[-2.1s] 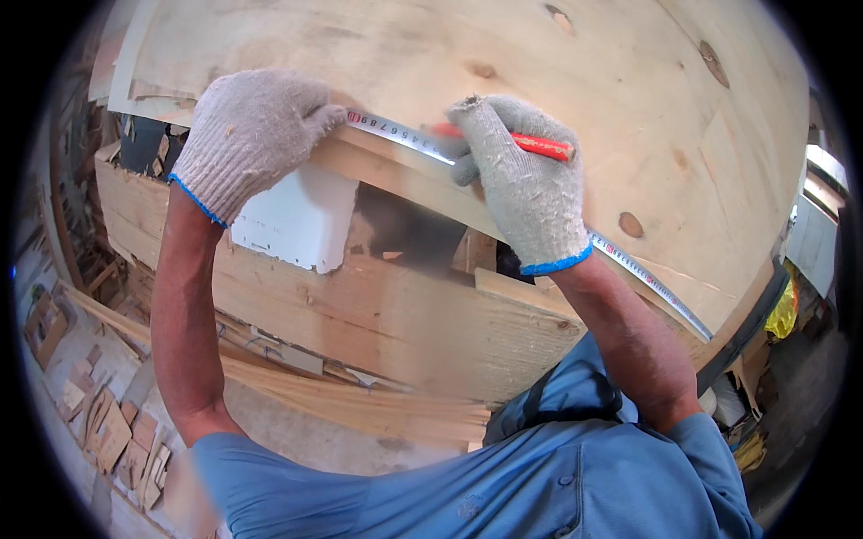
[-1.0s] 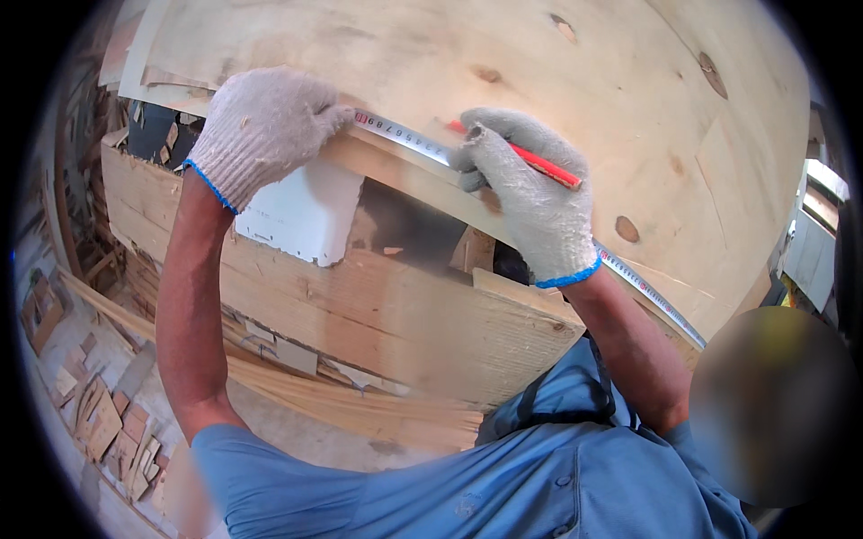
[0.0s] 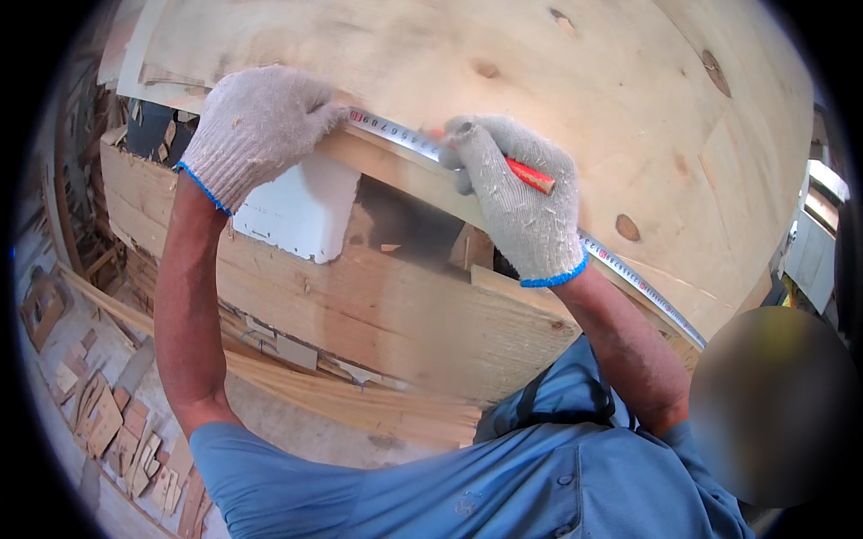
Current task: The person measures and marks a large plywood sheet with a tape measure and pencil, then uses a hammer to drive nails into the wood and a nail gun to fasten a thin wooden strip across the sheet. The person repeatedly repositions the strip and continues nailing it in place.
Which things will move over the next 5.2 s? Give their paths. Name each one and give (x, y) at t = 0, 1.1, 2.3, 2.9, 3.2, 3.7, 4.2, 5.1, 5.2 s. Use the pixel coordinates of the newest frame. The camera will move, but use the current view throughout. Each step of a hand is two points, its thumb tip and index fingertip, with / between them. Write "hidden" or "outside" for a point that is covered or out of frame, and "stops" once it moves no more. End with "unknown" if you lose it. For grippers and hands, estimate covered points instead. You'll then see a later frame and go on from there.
yellow tape measure: (396, 133) (448, 159) (536, 200) (609, 272) (683, 336) (680, 327) (781, 220) hidden hidden
red carpenter pencil: (518, 168) (571, 180) hidden (686, 322) (702, 319) (793, 320) hidden hidden hidden
left hand: (337, 107)/(301, 116) (340, 107)/(306, 115) (336, 99)/(300, 110) (439, 191)/(421, 181) (672, 331)/(655, 323) (688, 286)/(668, 297) (787, 210)/(777, 211) unknown
right hand: (469, 135)/(450, 134) (585, 156)/(551, 164) (718, 329)/(714, 320) (695, 321)/(691, 313) (710, 324)/(704, 317) (799, 317)/(796, 304) unknown

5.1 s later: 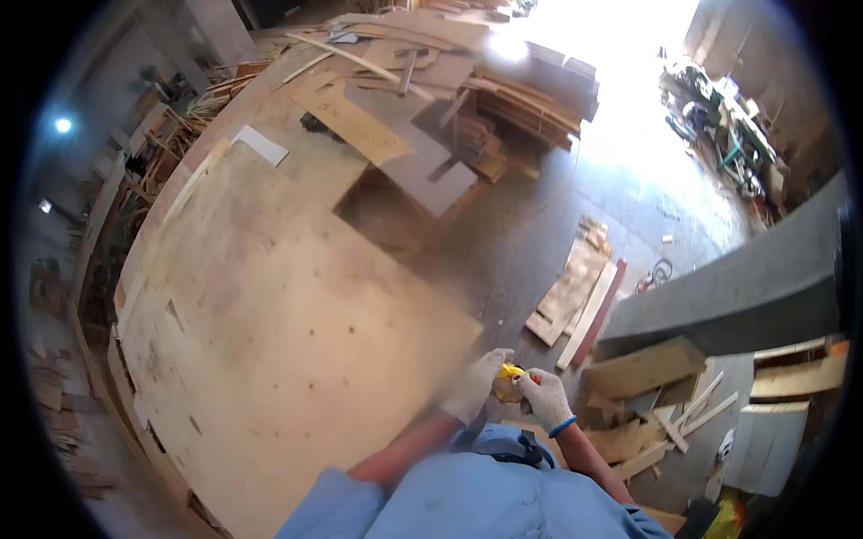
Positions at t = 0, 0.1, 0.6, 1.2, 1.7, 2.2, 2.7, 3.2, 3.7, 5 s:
yellow tape measure: (508, 376) (513, 353) (511, 176) (429, 61) (442, 62) (442, 62) (442, 62) (442, 62) hidden hidden
red carpenter pencil: (535, 380) (541, 358) hidden hidden (435, 114) (424, 115) (430, 136) (447, 184) (445, 208) (397, 203)
long thin wooden strip: (361, 62) (361, 62) (361, 62) (361, 62) (380, 44) (382, 49) (359, 49) (282, 152) (283, 367) (263, 301)
gray and tan template boards: (388, 139) (388, 139) (388, 139) (374, 152) (365, 131) (376, 66) stops
left hand: (500, 357)/(512, 354) (506, 339)/(516, 334) (447, 264)/(447, 260) (408, 189)/(412, 198) (372, 114)/(376, 125) (376, 98)/(381, 105) (387, 97)/(394, 103) (321, 163)/(324, 167) (311, 335)/(325, 330) (244, 413)/(231, 405)
right hand: (518, 376)/(517, 385) (525, 353)/(522, 364) (521, 168)/(520, 185) (442, 67)/(446, 78) (427, 113)/(428, 123) (413, 117)/(417, 123) (416, 146)/(420, 148) (442, 194)/(442, 193) (445, 207)/(435, 205) (382, 200)/(387, 212)

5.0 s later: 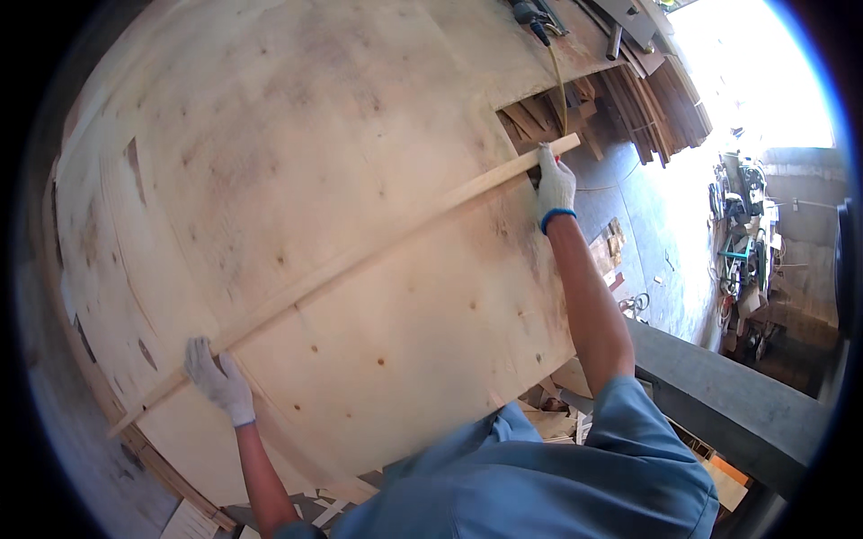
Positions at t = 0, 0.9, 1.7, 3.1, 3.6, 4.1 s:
long thin wooden strip: (364, 251) (397, 248) (433, 311) (274, 301) (266, 287) (322, 360)
left hand: (220, 356)/(201, 341) (218, 365)/(198, 352) (248, 402)/(228, 383) (277, 483)/(278, 480) (280, 487)/(288, 474) (306, 504)/(311, 497)
right hand: (543, 146)/(534, 159) (545, 157)/(536, 168) (583, 233)/(579, 243) (588, 176)/(576, 180) (595, 169)/(587, 170) (603, 230)/(599, 223)

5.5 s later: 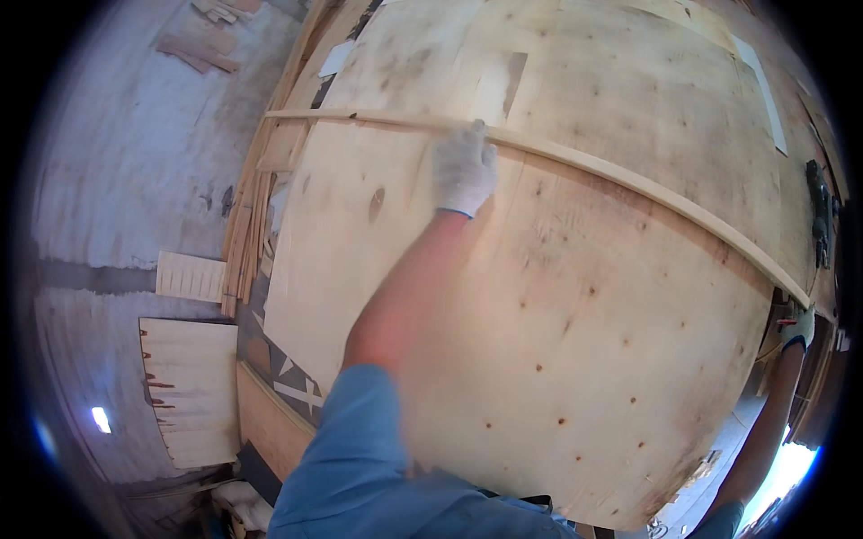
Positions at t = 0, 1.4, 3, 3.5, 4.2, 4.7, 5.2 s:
red carpenter pencil: (786, 322) hidden hidden hidden (639, 151) (648, 127) (795, 255)
long thin wooden strip: (539, 146) (588, 157) (373, 133) (374, 130) (494, 131) (578, 142) (655, 170)
left hand: (489, 146)/(476, 127) (418, 137)/(420, 117) (397, 134)/(400, 123) (398, 133)/(402, 119) (387, 124)/(394, 110) (460, 148)/(459, 123) (432, 146)/(428, 124)
right hand: (811, 303)/(804, 296) (721, 217)/(727, 201) unknown

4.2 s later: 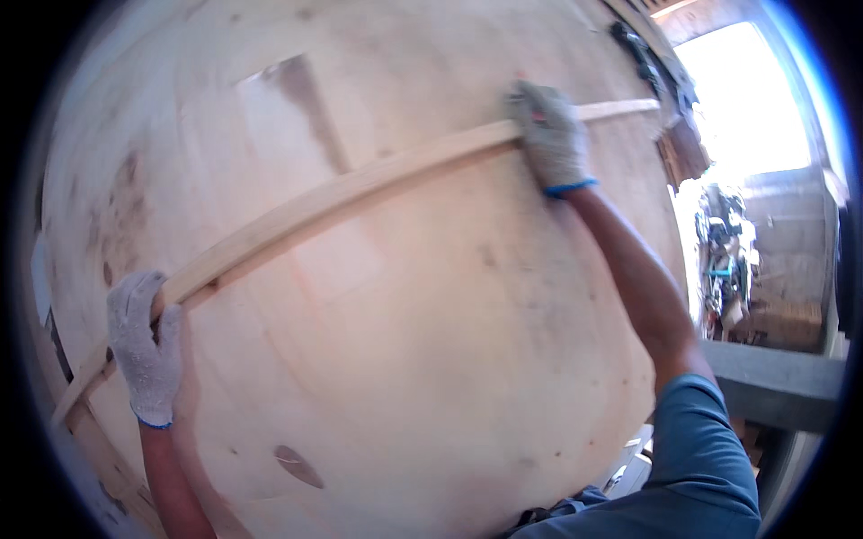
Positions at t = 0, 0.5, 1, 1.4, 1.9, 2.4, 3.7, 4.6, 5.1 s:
red carpenter pencil: (537, 116) (535, 83) (656, 117) (652, 119) (652, 119) (646, 112) hidden hidden (641, 123)
long thin wooden strip: (330, 195) (441, 139) (531, 122) (545, 130) (549, 126) (499, 105) (531, 123) (547, 138) (475, 229)
left hand: (166, 308)/(158, 279) (302, 259)/(273, 221) (253, 287)/(221, 257) (236, 323)/(193, 301) (239, 316)/(193, 294) (211, 296)/(178, 274) (589, 337)/(573, 348) (495, 171)/(441, 203) (485, 140)/(439, 157)
right hand: (527, 104)/(531, 104) (516, 106)/(516, 100) (648, 114)/(646, 109) (645, 121)/(644, 113) (645, 119)/(644, 112) (644, 111)/(642, 106) (686, 166)/(680, 160) (646, 107)/(638, 89) (637, 126)/(633, 115)

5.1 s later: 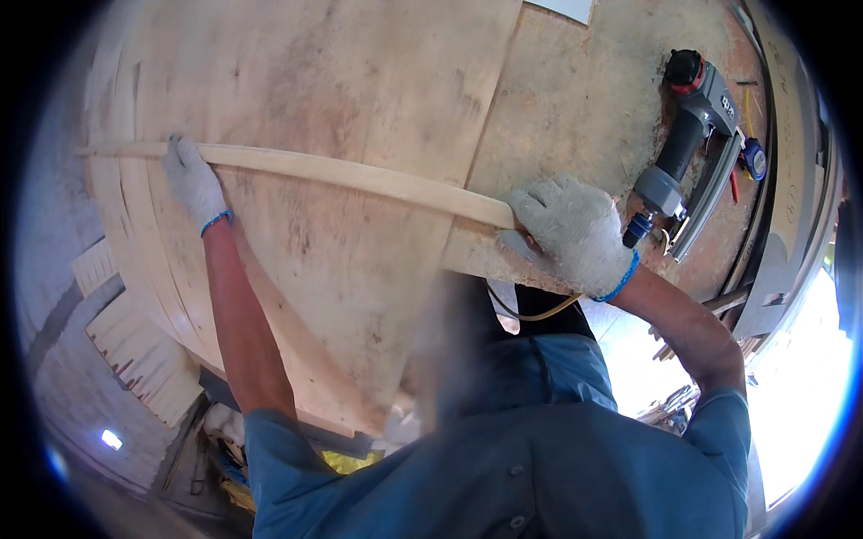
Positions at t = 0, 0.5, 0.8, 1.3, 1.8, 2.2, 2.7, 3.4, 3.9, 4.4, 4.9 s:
red carpenter pencil: (530, 240) (531, 234) hidden hidden hidden hidden hidden hidden hidden hidden (117, 104)
long thin wooden strip: (310, 167) (309, 173) (309, 176) (297, 158) (216, 134) (226, 127) (220, 130) (231, 125) (311, 170) (276, 140) (278, 101)
left hand: (182, 140)/(176, 135) (182, 141)/(175, 136) (183, 142)/(177, 135) (200, 144)/(188, 141) (159, 130)/(143, 141) (164, 127)/(145, 136) (165, 127)/(145, 136) (167, 130)/(154, 138) (144, 137)/(143, 140) (165, 141)/(152, 141) (165, 135)/(152, 133)
right hand: (516, 236)/(532, 216) (515, 240)/(531, 214) (492, 242)/(516, 211) (504, 222)/(514, 208) (524, 213)/(540, 205) (579, 208)/(564, 177) (524, 206)/(527, 173) (525, 235)/(539, 213) (478, 226)/(512, 204) (510, 95)/(504, 110) (99, 88)/(120, 93)

